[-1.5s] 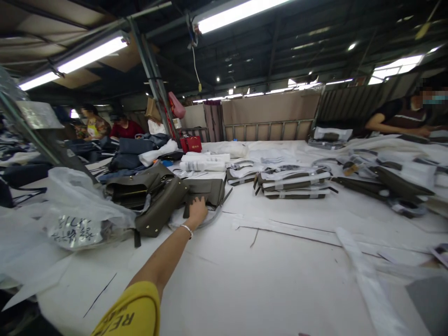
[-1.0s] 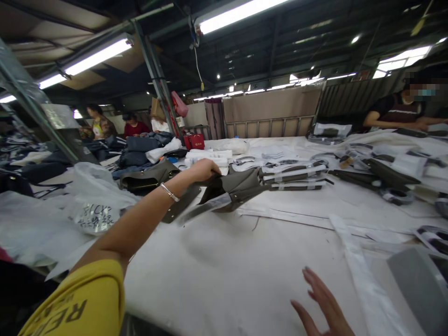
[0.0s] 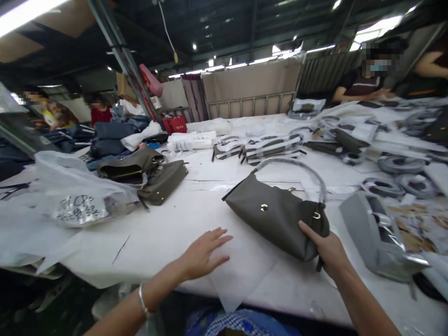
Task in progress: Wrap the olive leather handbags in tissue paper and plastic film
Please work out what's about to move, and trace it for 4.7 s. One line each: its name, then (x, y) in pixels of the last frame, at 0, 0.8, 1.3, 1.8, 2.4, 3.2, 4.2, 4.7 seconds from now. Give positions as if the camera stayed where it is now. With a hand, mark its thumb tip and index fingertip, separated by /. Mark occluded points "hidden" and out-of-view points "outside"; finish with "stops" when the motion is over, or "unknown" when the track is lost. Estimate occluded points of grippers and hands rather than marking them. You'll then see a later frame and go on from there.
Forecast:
olive leather handbag: (277, 215) (264, 220) (261, 232) (255, 241) (255, 238) (256, 244) (251, 247) (258, 260)
white tissue paper sheet: (231, 266) (169, 208) (149, 206) (154, 232) (154, 232) (154, 232) (198, 221) (230, 212)
left hand: (228, 258)/(233, 237) (141, 211)/(142, 200) (156, 220)/(157, 211) (236, 272)/(243, 239) (224, 250)/(248, 247) (232, 261)/(252, 257) (245, 279)/(255, 260) (246, 277)/(257, 259)
right hand: (299, 222)/(302, 223) (290, 214)/(287, 213) (294, 223)/(297, 205) (275, 278)/(264, 241) (280, 268)/(257, 246) (288, 273)/(264, 259) unknown

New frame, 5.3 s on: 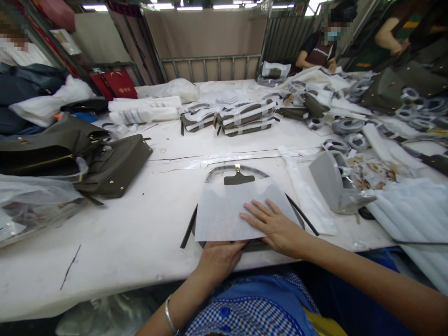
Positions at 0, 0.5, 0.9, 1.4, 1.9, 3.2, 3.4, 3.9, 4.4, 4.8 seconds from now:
white tissue paper sheet: (238, 211) (241, 217) (246, 215) (248, 212) (246, 214) (246, 209) (244, 207) (245, 196) (244, 196) (244, 192)
left hand: (240, 249)/(251, 234) (241, 251)/(248, 235) (262, 248)/(266, 238) (247, 230)/(248, 208) (247, 231)/(248, 208) (241, 229)/(244, 214) (236, 227)/(240, 216) (240, 210)/(232, 192) (236, 201)/(227, 200) (235, 199)/(227, 197)
right hand: (264, 233)/(241, 216) (257, 247)/(244, 220) (257, 250)/(245, 220) (257, 239)/(250, 217) (256, 243)/(247, 223) (262, 239)/(252, 218) (265, 225)/(255, 217) (259, 204)/(254, 191) (256, 199)/(261, 199) (258, 194)/(259, 196)

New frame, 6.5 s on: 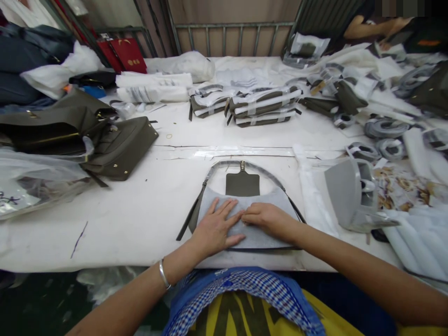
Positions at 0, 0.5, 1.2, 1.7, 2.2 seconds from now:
left hand: (244, 238)/(244, 212) (243, 239)/(244, 212) (243, 238)/(243, 215) (239, 241)/(243, 223) (234, 245)/(252, 237)
right hand: (245, 223)/(244, 226) (246, 183)/(242, 178) (259, 217)/(242, 217) (255, 224)/(240, 222) (246, 226)/(242, 226)

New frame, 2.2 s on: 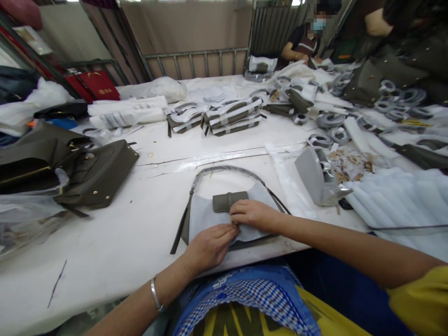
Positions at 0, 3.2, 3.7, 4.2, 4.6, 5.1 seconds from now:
white tissue paper sheet: (234, 222) hidden (251, 227) (244, 224) (239, 222) (237, 222)
white foam strip: hidden outside (292, 267) (278, 238) hidden hidden
right hand: (235, 223)/(232, 224) outside (331, 280)/(309, 263) (254, 249)/(242, 240) (266, 250)/(254, 244) (274, 237)/(260, 227)

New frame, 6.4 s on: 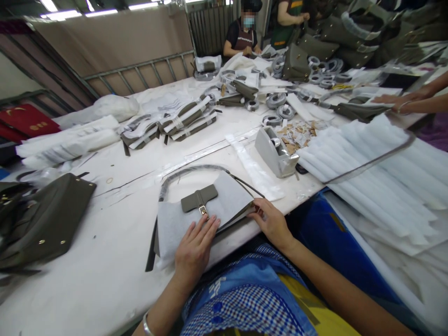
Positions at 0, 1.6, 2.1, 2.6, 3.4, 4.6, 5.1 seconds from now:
olive leather handbag: (203, 213) (211, 207) (212, 207) (212, 208) (198, 212) (202, 215) (203, 214)
white tissue paper sheet: (204, 215) hidden hidden (214, 203) (182, 237) (189, 242) (189, 246)
white foam strip: hidden hidden outside (387, 214) (202, 215) (200, 218) (202, 219)
right hand: (250, 212)/(249, 205) (261, 217)/(249, 209) outside (427, 236)/(417, 204) (207, 218)/(196, 205) (208, 224)/(194, 222) (207, 229)/(194, 227)

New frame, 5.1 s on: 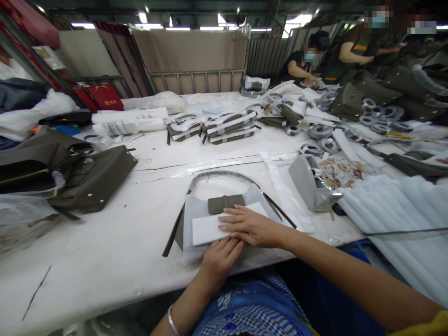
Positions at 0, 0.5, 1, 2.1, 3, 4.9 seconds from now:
olive leather handbag: (227, 220) (228, 219) (228, 219) (228, 219) (229, 221) (218, 219)
white tissue paper sheet: (204, 246) (195, 223) (195, 223) (195, 223) (205, 240) (196, 208)
white foam strip: (228, 225) (232, 222) (232, 222) (229, 223) (230, 223) (215, 217)
left hand: (238, 250)/(246, 240) (230, 238)/(236, 223) (226, 240)/(241, 223) (231, 241)/(243, 225) (247, 239)/(253, 224) (227, 230)/(239, 216)
right hand: (232, 236)/(219, 230) (235, 234)/(217, 223) (251, 231)/(241, 232) (266, 237)/(257, 221) (284, 244)/(284, 227) (279, 237)/(276, 234)

